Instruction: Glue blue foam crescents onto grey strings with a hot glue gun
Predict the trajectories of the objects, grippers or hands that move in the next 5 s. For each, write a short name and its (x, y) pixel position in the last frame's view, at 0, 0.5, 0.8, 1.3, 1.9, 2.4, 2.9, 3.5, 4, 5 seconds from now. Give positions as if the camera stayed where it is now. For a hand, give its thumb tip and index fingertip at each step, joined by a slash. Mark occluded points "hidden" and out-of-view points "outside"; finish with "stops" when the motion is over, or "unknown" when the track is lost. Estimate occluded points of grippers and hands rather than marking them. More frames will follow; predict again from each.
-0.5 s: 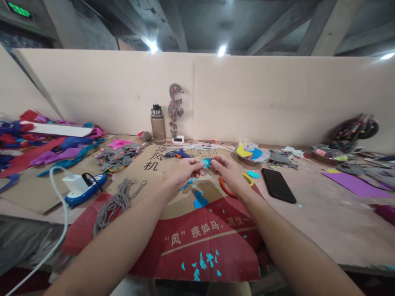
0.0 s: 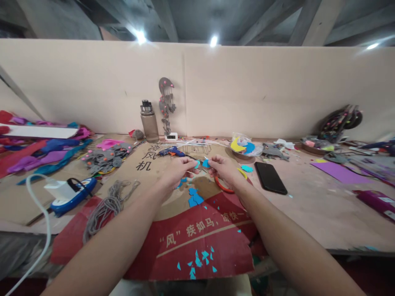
small turquoise foam piece: (197, 164) (201, 166) (200, 165) (196, 164) (200, 166) (186, 155) (190, 156) (191, 157) (191, 157) (196, 162)
bunch of blue foam crescents: (195, 198) (195, 198) (195, 198) (195, 198) (195, 198) (195, 198) (195, 198) (195, 201) (195, 202) (204, 165)
left hand: (200, 162)/(197, 167) (203, 165)/(201, 168) (202, 165)/(201, 167) (197, 159)/(197, 165) (201, 166)/(201, 165) (187, 153)/(185, 155) (189, 155)/(188, 154) (191, 156)/(190, 155) (191, 156)/(190, 155) (195, 161)/(194, 159)
right hand: (206, 162)/(210, 163) (205, 167)/(205, 164) (205, 164)/(206, 164) (204, 164)/(207, 165) (204, 166)/(205, 166) (194, 182)/(193, 179) (196, 189)/(193, 188) (201, 201)/(197, 198) (199, 203)/(192, 201) (204, 166)/(206, 166)

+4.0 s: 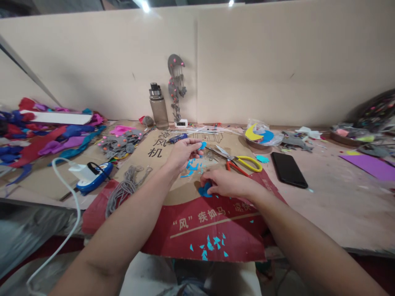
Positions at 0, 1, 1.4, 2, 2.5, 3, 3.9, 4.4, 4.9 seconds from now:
small turquoise foam piece: (203, 146) (208, 150) (212, 153) (212, 157) (204, 159) (214, 157) hidden hidden hidden
bunch of blue foam crescents: (206, 190) (217, 154) (218, 153) (220, 150) (255, 136) (254, 141) hidden hidden (217, 164)
round tin with yellow and blue moons: (260, 137) (260, 137) (260, 137) (260, 137) (260, 137) (259, 132) (262, 139) (238, 143) (218, 152)
left hand: (203, 144)/(201, 143) (206, 149)/(205, 147) (213, 151)/(214, 150) (216, 155)/(212, 154) (208, 156)/(209, 153) (222, 152)/(224, 154) (248, 138)/(242, 140) (224, 146)/(221, 146) (207, 160)/(203, 160)
right hand: (209, 192)/(203, 189) (217, 155)/(218, 155) (218, 155)/(215, 151) (220, 153)/(220, 153) (254, 139)/(252, 139) (256, 147)/(252, 143) (260, 151)/(255, 150) (243, 162)/(238, 160) (222, 165)/(218, 164)

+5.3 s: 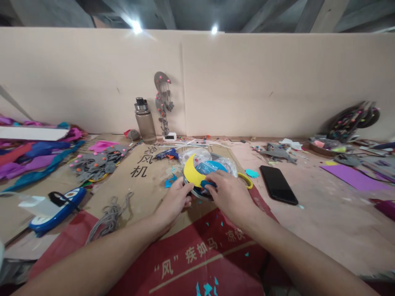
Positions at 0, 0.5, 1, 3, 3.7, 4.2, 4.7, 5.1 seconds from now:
scissors with red and yellow handles: (244, 180) (244, 180) (244, 180) (244, 180) (244, 180) (219, 184) (218, 171) (218, 171)
round tin with yellow and blue moons: (206, 173) (208, 174) (207, 173) hidden hidden (226, 150) stops
pile of blue foam scraps: (170, 180) (170, 180) (170, 180) (170, 180) (170, 180) (170, 180) (170, 180) (172, 188)
left hand: (197, 184)/(194, 184) (200, 184)/(195, 187) (199, 183)/(195, 186) (186, 177)/(185, 175) (160, 160)/(158, 158) (164, 161)/(163, 161) (162, 162)/(162, 161) (155, 156)/(154, 156)

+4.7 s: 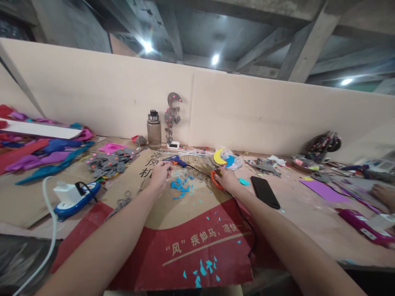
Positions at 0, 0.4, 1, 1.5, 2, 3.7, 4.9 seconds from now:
small turquoise foam piece: hidden hidden hidden hidden hidden (174, 164) (164, 161)
pile of blue foam scraps: (181, 187) (179, 187) (194, 204) (194, 272) (180, 288) hidden hidden
left hand: (171, 165)/(171, 165) (165, 160)/(165, 159) (166, 160)/(166, 159) (166, 162)/(166, 161) (167, 163)/(166, 163) (173, 165)/(173, 164) (163, 161)/(162, 156)
right hand: (217, 175)/(218, 172) (178, 180)/(176, 171) (190, 192)/(186, 182) (191, 235)/(173, 219) (178, 276)/(161, 241) (193, 174)/(192, 177) (172, 213)/(165, 217)

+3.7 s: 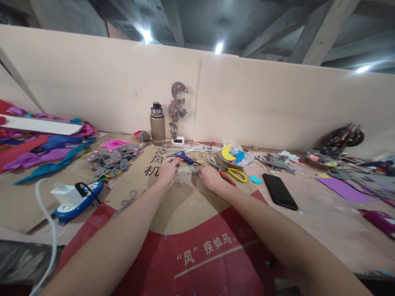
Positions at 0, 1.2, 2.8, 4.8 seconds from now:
small turquoise foam piece: (180, 161) (169, 158) hidden (167, 152)
left hand: (178, 162)/(179, 161) (168, 158)/(166, 153) (169, 161)/(168, 156) (167, 152)/(166, 154)
right hand: (200, 172)/(199, 174) (182, 219)/(174, 222) unknown

